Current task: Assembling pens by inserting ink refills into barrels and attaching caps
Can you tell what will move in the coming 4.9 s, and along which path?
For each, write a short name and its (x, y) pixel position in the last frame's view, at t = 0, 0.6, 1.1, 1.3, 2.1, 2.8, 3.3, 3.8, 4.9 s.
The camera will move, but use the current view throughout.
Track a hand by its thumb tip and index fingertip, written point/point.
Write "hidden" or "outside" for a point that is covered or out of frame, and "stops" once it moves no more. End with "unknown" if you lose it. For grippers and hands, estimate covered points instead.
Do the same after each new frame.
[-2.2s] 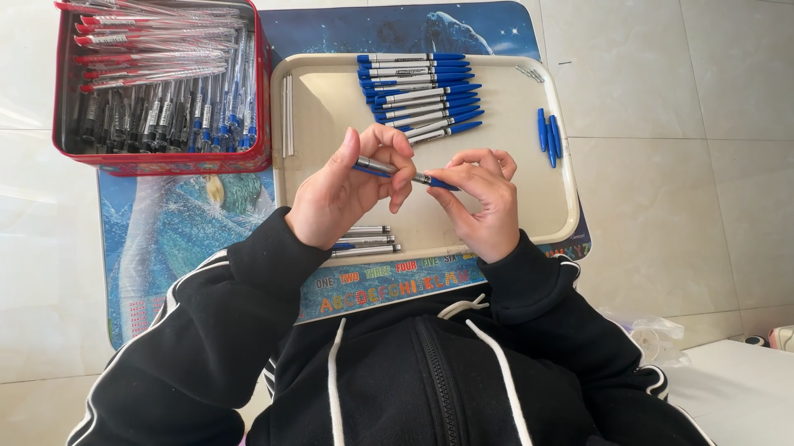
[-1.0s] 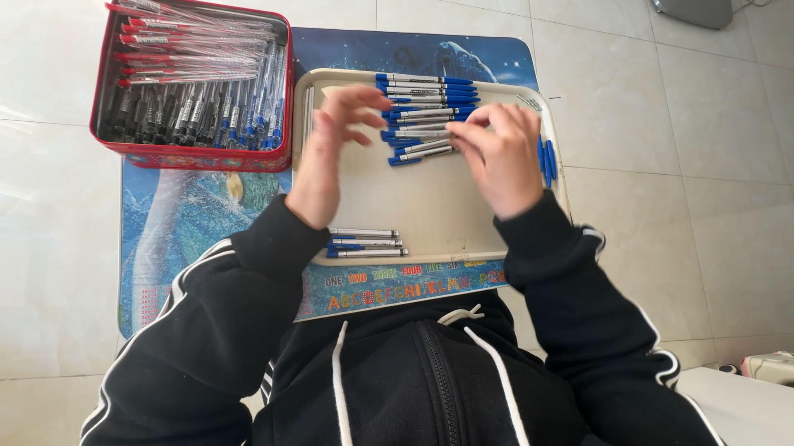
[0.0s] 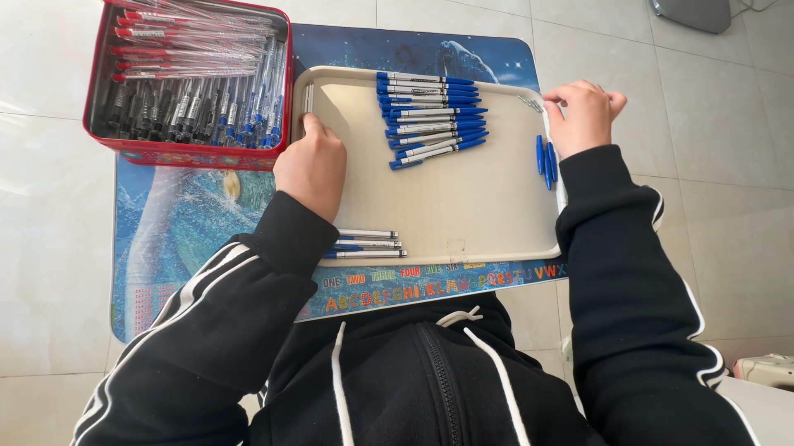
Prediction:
blue pen tip cap: (552, 161) (552, 161) (552, 161) (552, 161) (552, 161) (552, 161) (552, 161) (545, 157) (476, 182)
white ink refill: hidden hidden hidden (321, 119) (376, 142) (459, 209) (458, 214) (463, 211) (432, 191)
small metal spring: hidden (526, 102) (541, 106) (528, 118) (463, 182) (483, 175) (470, 196) (476, 194) (452, 186)
left hand: (319, 158)/(317, 130) (308, 161)/(318, 150) (315, 168)/(311, 159) (322, 174)/(312, 164) (367, 192)/(364, 193) (434, 249)/(423, 254) (444, 239)/(441, 248) (447, 238)/(437, 247) (390, 199)/(400, 193)
right hand: (551, 101)/(542, 106) (537, 109)/(532, 110) (551, 117)/(546, 113) (552, 137)/(543, 130) (461, 194)/(452, 192) (484, 178)/(474, 186) (568, 161)/(562, 157) (544, 161)/(550, 158) (487, 177)/(471, 176)

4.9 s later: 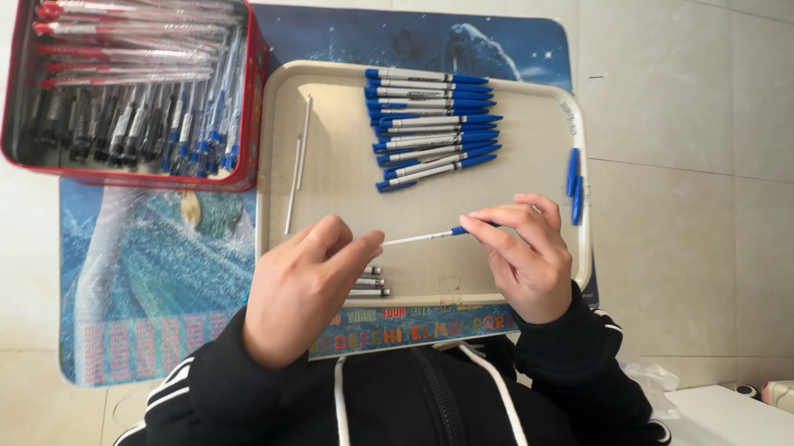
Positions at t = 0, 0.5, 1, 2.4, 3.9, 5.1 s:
white pen barrel with blue clip: (370, 270) (360, 263) (351, 257) (388, 253) (379, 268) (377, 265)
blue pen tip cap: (473, 228) (418, 251) (459, 234) (450, 253) (459, 265) (437, 258)
left hand: (363, 246)/(374, 241) (378, 254)/(398, 245) (353, 262)/(348, 257) (400, 252)/(404, 253) (406, 274)/(425, 268) (400, 264)/(407, 262)
right hand: (488, 221)/(467, 222) (421, 253)/(412, 239) (443, 240)/(444, 229) (430, 257)/(426, 243) (425, 274)/(435, 268) (416, 265)/(411, 252)

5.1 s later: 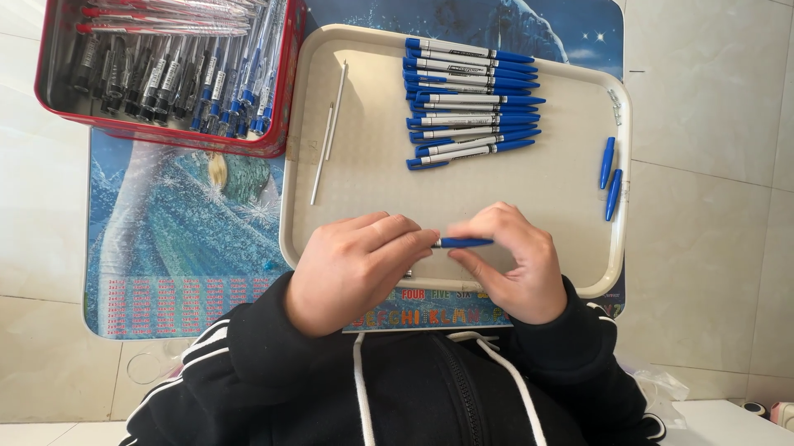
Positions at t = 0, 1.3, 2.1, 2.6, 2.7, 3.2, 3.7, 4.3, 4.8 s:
white pen barrel with blue clip: (403, 244) hidden (419, 248) (412, 248) (412, 246) (460, 147) (464, 102) stops
blue pen tip cap: (466, 243) (452, 248) (491, 254) (488, 254) (490, 252) (511, 168) (527, 105) stops
white ink refill: (321, 156) (321, 156) (321, 156) (321, 156) (321, 156) (321, 156) (321, 156) (331, 157) (435, 219)
small metal spring: hidden hidden hidden hidden hidden hidden hidden (610, 103) (561, 174)
left hand: (428, 245)/(434, 243) (420, 257)/(426, 257) (360, 222)/(432, 243) (338, 221)/(435, 226) (300, 227)/(445, 219) (307, 226)/(354, 200) (324, 187)/(313, 179) (302, 197)/(300, 203) (384, 270)/(379, 262)
right hand: (443, 248)/(440, 234) (447, 246)/(441, 250) (453, 258)/(459, 246) (452, 258)/(457, 243) (456, 255)/(461, 240) (505, 152)/(502, 149) (548, 116)/(544, 110) (615, 119)/(615, 120) (564, 185)/(543, 160)

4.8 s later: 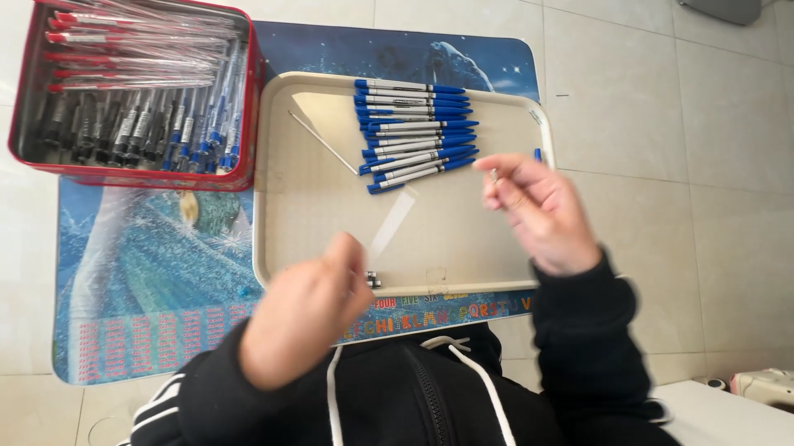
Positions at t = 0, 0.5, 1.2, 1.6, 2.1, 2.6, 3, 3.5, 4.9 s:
white pen barrel with blue clip: (323, 267) (323, 267) (323, 267) (323, 267) (323, 267) (323, 267) (323, 267) (323, 267) (331, 234)
blue pen tip cap: (547, 192) (547, 192) (547, 192) (547, 192) (547, 192) (543, 191) (487, 223) (449, 236) (432, 230)
white ink refill: (392, 223) (434, 237) (434, 238) (426, 240) (425, 232) (422, 228) (424, 230) (407, 230) (385, 231)
small metal spring: (494, 176) (463, 200) (457, 205) (445, 213) (436, 218) (429, 212) (440, 231) (422, 232) hidden
left hand: (354, 280)/(348, 272) (394, 284)/(389, 279) (393, 291)/(389, 284) (393, 283)/(395, 281) (399, 266)/(411, 252) (395, 266)/(409, 257) (378, 235)/(394, 231) (354, 234)/(376, 225) (327, 234)/(324, 230)
right hand: (497, 185)/(478, 167) (464, 204)/(451, 199) (464, 200)/(449, 200) (448, 215)/(438, 212) (501, 202)/(498, 197) (545, 199)/(552, 197) (492, 233)/(494, 212) (461, 240)/(448, 227) (423, 235)/(417, 223)

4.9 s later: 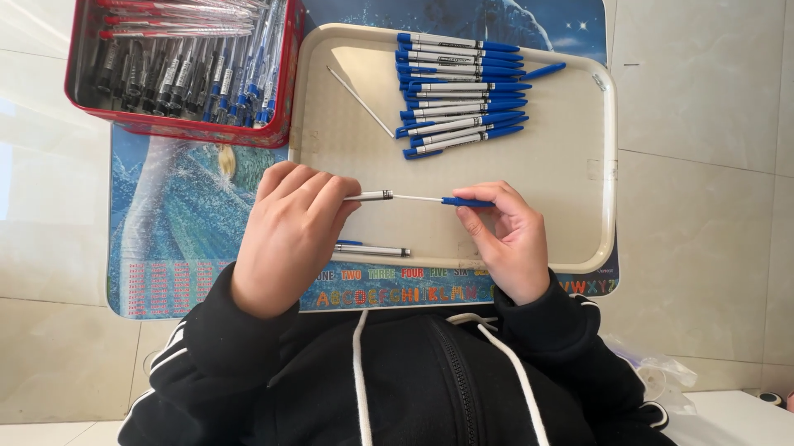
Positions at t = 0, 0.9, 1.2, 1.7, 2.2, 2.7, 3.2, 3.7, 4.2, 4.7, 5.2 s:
white pen barrel with blue clip: (360, 196) (408, 218) (406, 219) (405, 218) (407, 229) (377, 264) (377, 260) (411, 177) (429, 102) (434, 101) (439, 100)
blue pen tip cap: (468, 202) (459, 226) (462, 225) (462, 223) (460, 230) (457, 261) (455, 260) hidden hidden hidden (502, 100)
white ink refill: (361, 102) (361, 102) (361, 102) (361, 102) (361, 102) (361, 102) (361, 102) (361, 102) (361, 102) (341, 91) (360, 204)
left hand: (358, 198)/(354, 194) (405, 216)/(411, 223) (406, 217)/(411, 221) (405, 219)/(412, 217) (408, 229)/(415, 228) (306, 239)/(405, 234) (312, 230)/(408, 233) (344, 236)/(362, 176) (264, 220)/(299, 186) (307, 212)/(321, 197) (364, 210)/(351, 196)
right hand: (458, 207)/(452, 193) (451, 224)/(446, 223) (457, 218)/(448, 237) (452, 225)/(444, 232) (448, 225)/(439, 233) (435, 266)/(433, 254) (431, 267)/(432, 253) (467, 160)/(457, 169) (426, 99)/(441, 92) (374, 104)/(373, 92) (370, 210)/(383, 214)

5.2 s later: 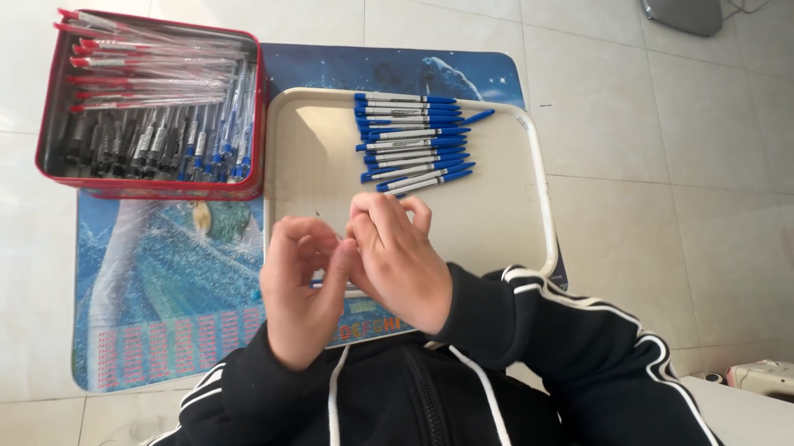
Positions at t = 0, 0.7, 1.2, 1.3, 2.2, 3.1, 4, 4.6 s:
blue pen tip cap: (479, 116) (479, 116) (479, 116) (479, 116) (479, 116) (479, 116) (472, 210) (463, 215)
white ink refill: (341, 238) (329, 230) (357, 234) (363, 233) (440, 255) stops
small metal spring: (522, 125) (523, 123) (507, 149) (503, 155) (453, 235) (442, 251) stops
left hand: (345, 243)/(333, 232) (341, 233)/(365, 266) (365, 244)/(386, 223) (363, 242)/(389, 226) (427, 279)/(443, 252) (422, 278)/(437, 257) (428, 279)/(442, 263) (425, 281)/(439, 265)
right hand: (348, 244)/(361, 246) (518, 129)/(524, 121) (521, 127)/(521, 124) (521, 131)/(521, 127) (454, 232)/(443, 228) (490, 156)/(484, 145) (470, 214)/(459, 206) (462, 220)/(450, 214)

